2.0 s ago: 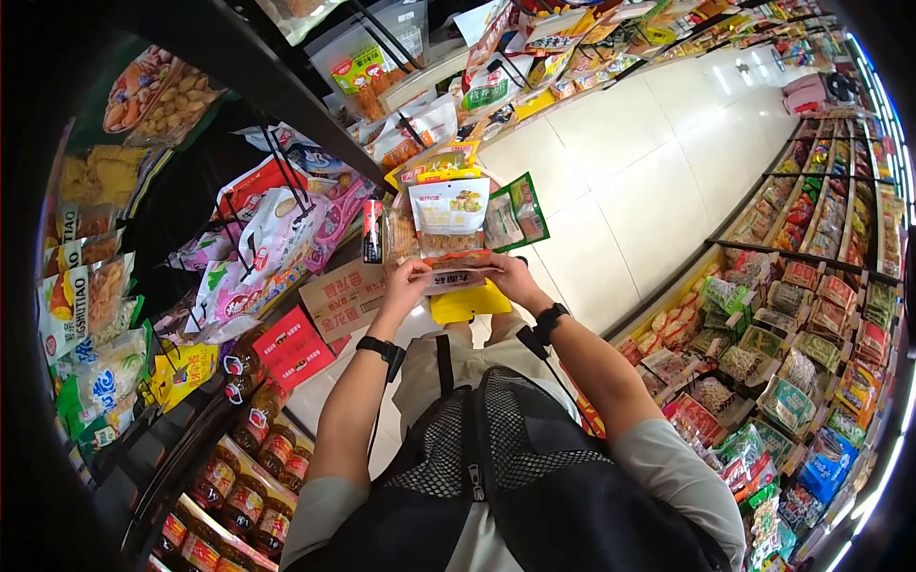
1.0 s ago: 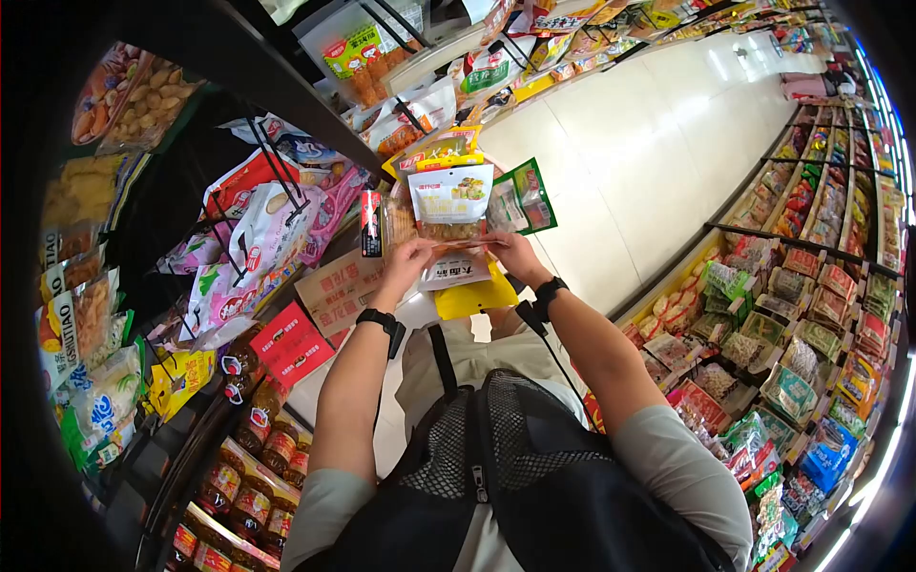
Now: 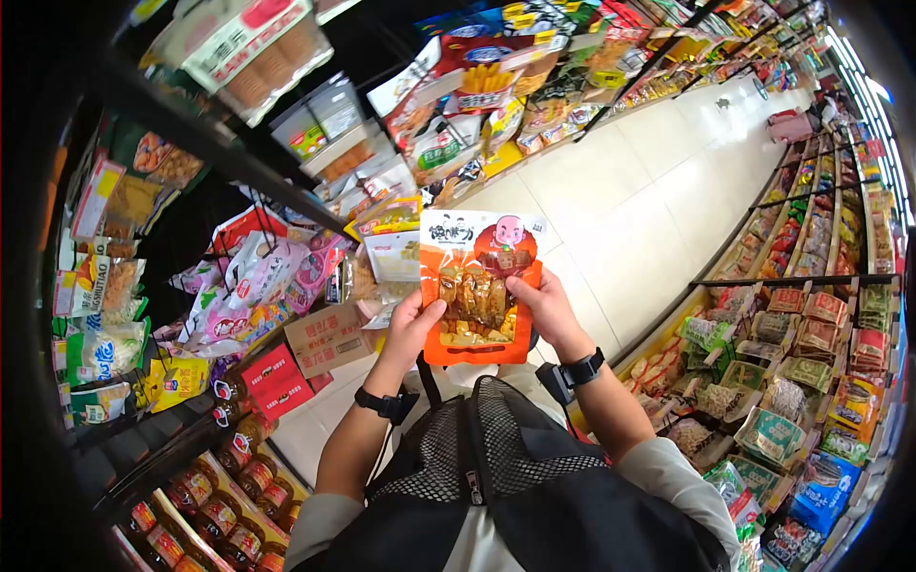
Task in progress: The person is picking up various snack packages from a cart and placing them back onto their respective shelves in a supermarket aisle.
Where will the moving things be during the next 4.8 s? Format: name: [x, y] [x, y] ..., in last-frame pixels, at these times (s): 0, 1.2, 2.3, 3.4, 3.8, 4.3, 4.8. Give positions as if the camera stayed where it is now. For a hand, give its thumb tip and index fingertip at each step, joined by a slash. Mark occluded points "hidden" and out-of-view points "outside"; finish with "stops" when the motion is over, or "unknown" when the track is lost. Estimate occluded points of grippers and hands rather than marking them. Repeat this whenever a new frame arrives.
orange and white dried tofu snack packet: [479, 286] [732, 214] [778, 128] [759, 39] [756, 21] stops
left hand: [443, 303]/[449, 284] [720, 210]/[721, 207] [771, 123]/[770, 123] [758, 42]/[753, 37] [757, 26]/[752, 19] stops
right hand: [510, 281]/[504, 265] [746, 228]/[745, 219] [787, 140]/[786, 136] [767, 46]/[763, 41] [760, 24]/[756, 18] stops

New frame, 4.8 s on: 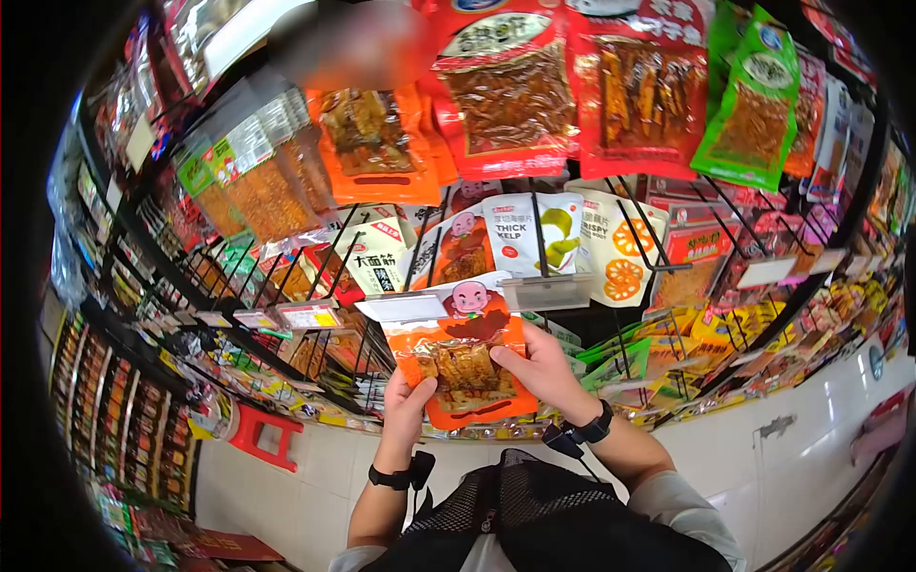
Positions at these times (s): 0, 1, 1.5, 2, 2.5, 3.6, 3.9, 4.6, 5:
orange and white dried tofu snack packet: [455, 355] [449, 356] [446, 363] [439, 362] [442, 359] [451, 265] [459, 268] stops
white Thick Kelp pouch: [534, 236] [534, 236] [534, 236] [534, 236] [534, 236] [534, 236] [534, 236] [533, 238] [539, 272]
left hand: [433, 380]/[427, 352] [428, 381]/[413, 349] [427, 390]/[407, 356] [419, 388]/[397, 358] [422, 387]/[402, 359] [430, 287]/[423, 272] [427, 300]/[414, 295] [513, 277]/[498, 258] [523, 301]/[521, 286]
right hand: [496, 351]/[490, 324] [491, 350]/[488, 330] [490, 362]/[484, 338] [484, 360]/[480, 344] [484, 363]/[479, 347] [491, 272]/[495, 271] [530, 298]/[529, 285] [558, 268]/[565, 257] [572, 292]/[566, 282]

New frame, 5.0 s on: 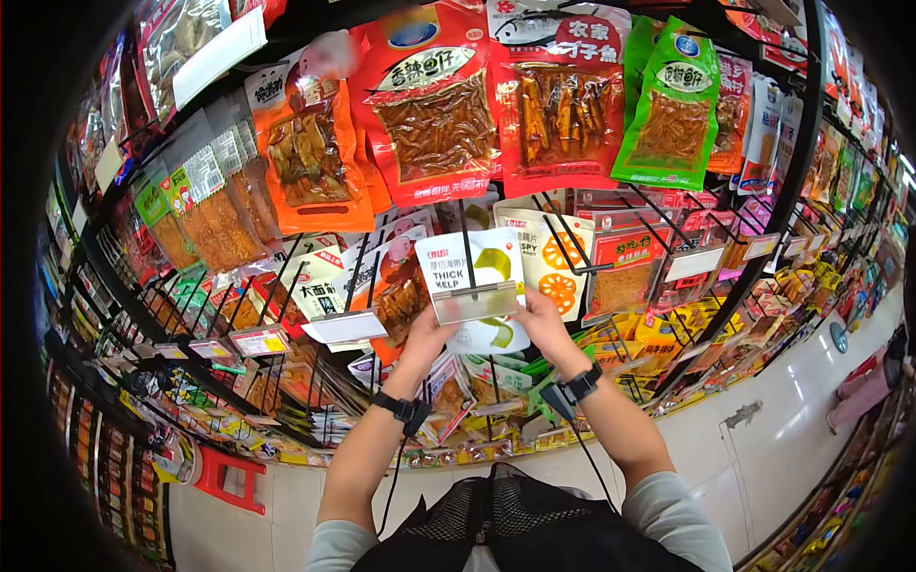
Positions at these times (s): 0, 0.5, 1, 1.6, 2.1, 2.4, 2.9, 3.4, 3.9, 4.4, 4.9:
white Thick Kelp pouch: [474, 290] [487, 364] [420, 432] [270, 571] outside [183, 560] [158, 534] [138, 500] [134, 460] [150, 440] [163, 454]
left hand: [461, 319]/[459, 305] [470, 408]/[476, 391] [417, 463]/[422, 450] outside outside outside [172, 546]/[174, 544] [148, 511]/[150, 509] [138, 470]/[141, 470] [154, 442]/[156, 442] [165, 448]/[166, 448]
right hand: [507, 306]/[501, 298] [535, 386]/[524, 372] [470, 441]/[464, 437] [296, 561]/[295, 560] [236, 571]/outside [193, 552]/[195, 555] [163, 528]/[167, 529] [144, 497]/[146, 497] [141, 463]/[142, 462] [154, 445]/[155, 443] [170, 465]/[172, 463]

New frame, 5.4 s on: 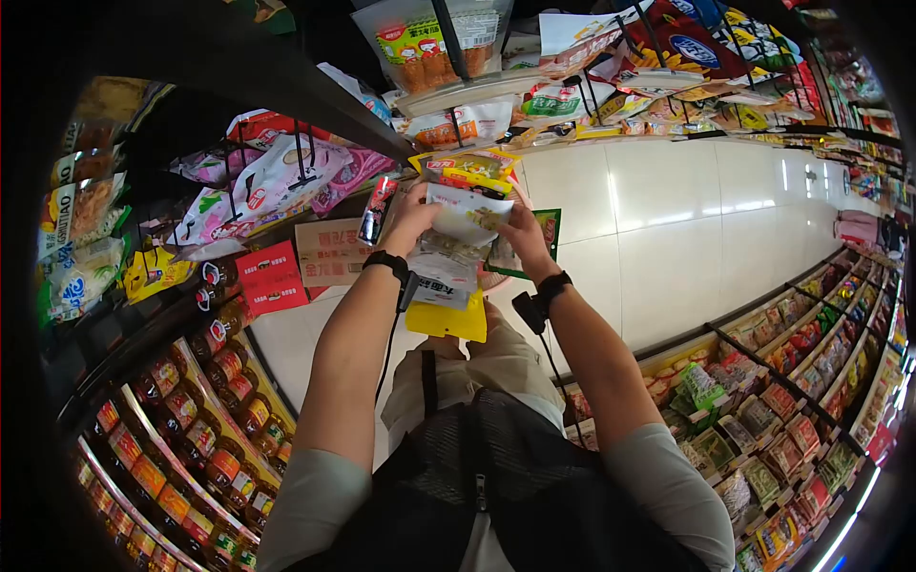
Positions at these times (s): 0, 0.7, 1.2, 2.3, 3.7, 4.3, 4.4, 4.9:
white dried fruit pouch with clear bottom: [464, 222] [450, 267] [396, 405] [158, 367] [83, 423] hidden hidden hidden
left hand: [441, 208]/[438, 190] [407, 291]/[408, 282] [375, 417]/[364, 386] [169, 389]/[173, 368] [113, 374]/[112, 367] [74, 345]/[75, 341] [77, 346]/[79, 340] [71, 341]/[74, 336]
right hand: [497, 226]/[501, 207] [509, 266]/[503, 255] [436, 411]/[424, 406] [184, 375]/[187, 357] [108, 396]/[98, 372] [76, 367]/[69, 344] [77, 367]/[70, 346] [73, 354]/[67, 334]

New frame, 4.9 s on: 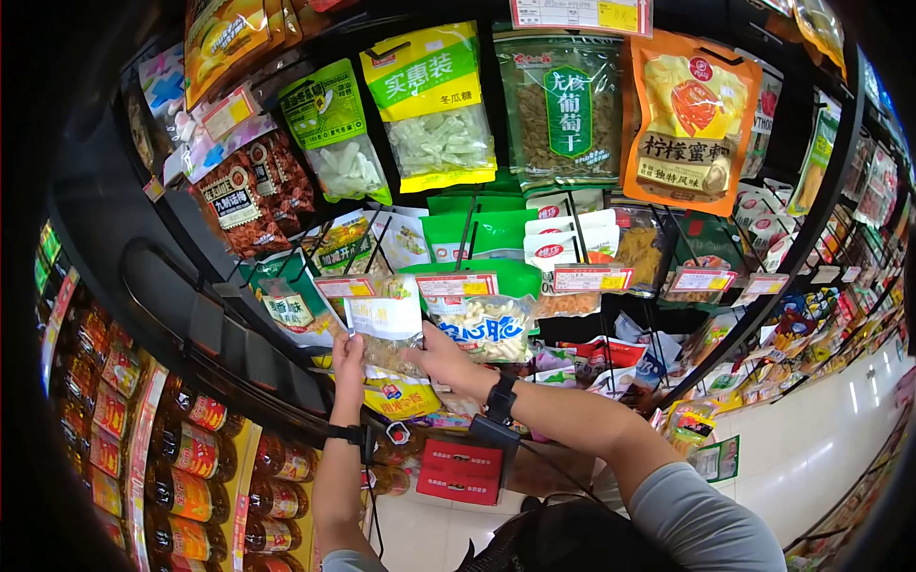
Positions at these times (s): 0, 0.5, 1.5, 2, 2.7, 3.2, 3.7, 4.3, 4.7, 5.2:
white dried fruit pouch with clear bottom: [386, 323] [397, 329] [385, 330] [382, 332] [391, 289] [400, 257] stops
left hand: [355, 338]/[358, 338] [362, 340]/[364, 338] [353, 285]/[324, 271] [352, 288]/[337, 267] [379, 315]/[371, 308] [401, 335]/[394, 325] [452, 379]/[453, 368] [694, 128]/[657, 99] [697, 122]/[651, 102] [688, 135]/[649, 116]
right hand: [402, 351]/[402, 330] [416, 375]/[420, 355] [407, 374]/[413, 355] [406, 375]/[409, 355] [407, 319]/[413, 305] [428, 337]/[437, 330] [604, 421]/[589, 411] [727, 153]/[735, 130] [718, 144]/[715, 123] [722, 151]/[713, 138]

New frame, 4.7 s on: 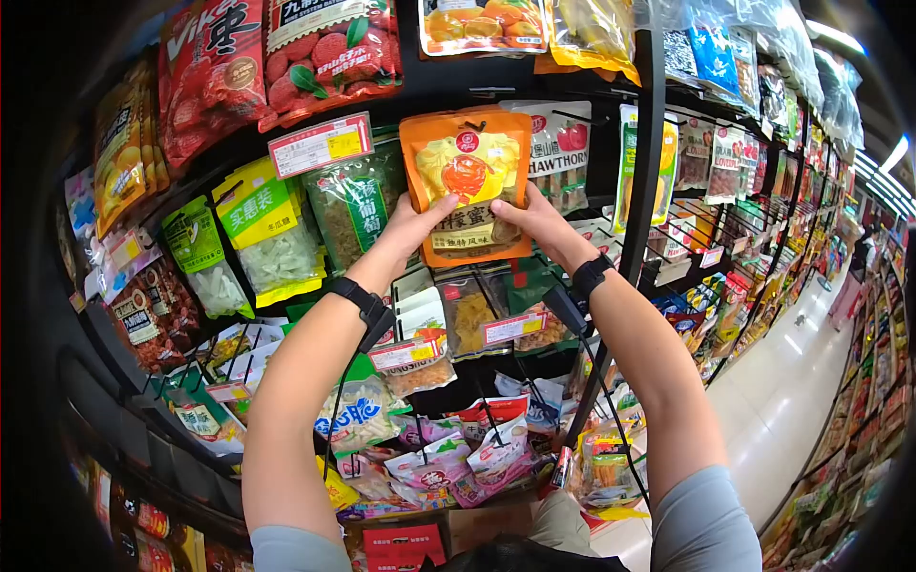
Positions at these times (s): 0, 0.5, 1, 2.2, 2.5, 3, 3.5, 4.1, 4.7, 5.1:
orange lemon honey date pouch: [468, 186] [467, 197] [470, 201] [623, 411] [619, 461] [610, 479] [585, 453] [562, 489] stops
green seedless raisin bag: [358, 207] [358, 207] [358, 207] [358, 207] [358, 207] [358, 207] [358, 207] [358, 207] [358, 222] [361, 251]
left hand: [459, 196]/[435, 186] [451, 210]/[432, 200] [443, 212]/[414, 195] [599, 429]/[601, 421] [601, 465]/[595, 467] [589, 479]/[587, 478] [555, 466]/[553, 452] [313, 273]/[299, 243] [330, 236]/[323, 230] [321, 260]/[326, 245]
right hand: [494, 204]/[504, 182] [497, 209]/[501, 197] [507, 214]/[522, 186] [643, 421]/[640, 410] [633, 465]/[632, 456] [629, 482]/[632, 479] [596, 440]/[593, 436] [407, 256]/[410, 234] [387, 218]/[403, 217] [399, 230]/[413, 225]

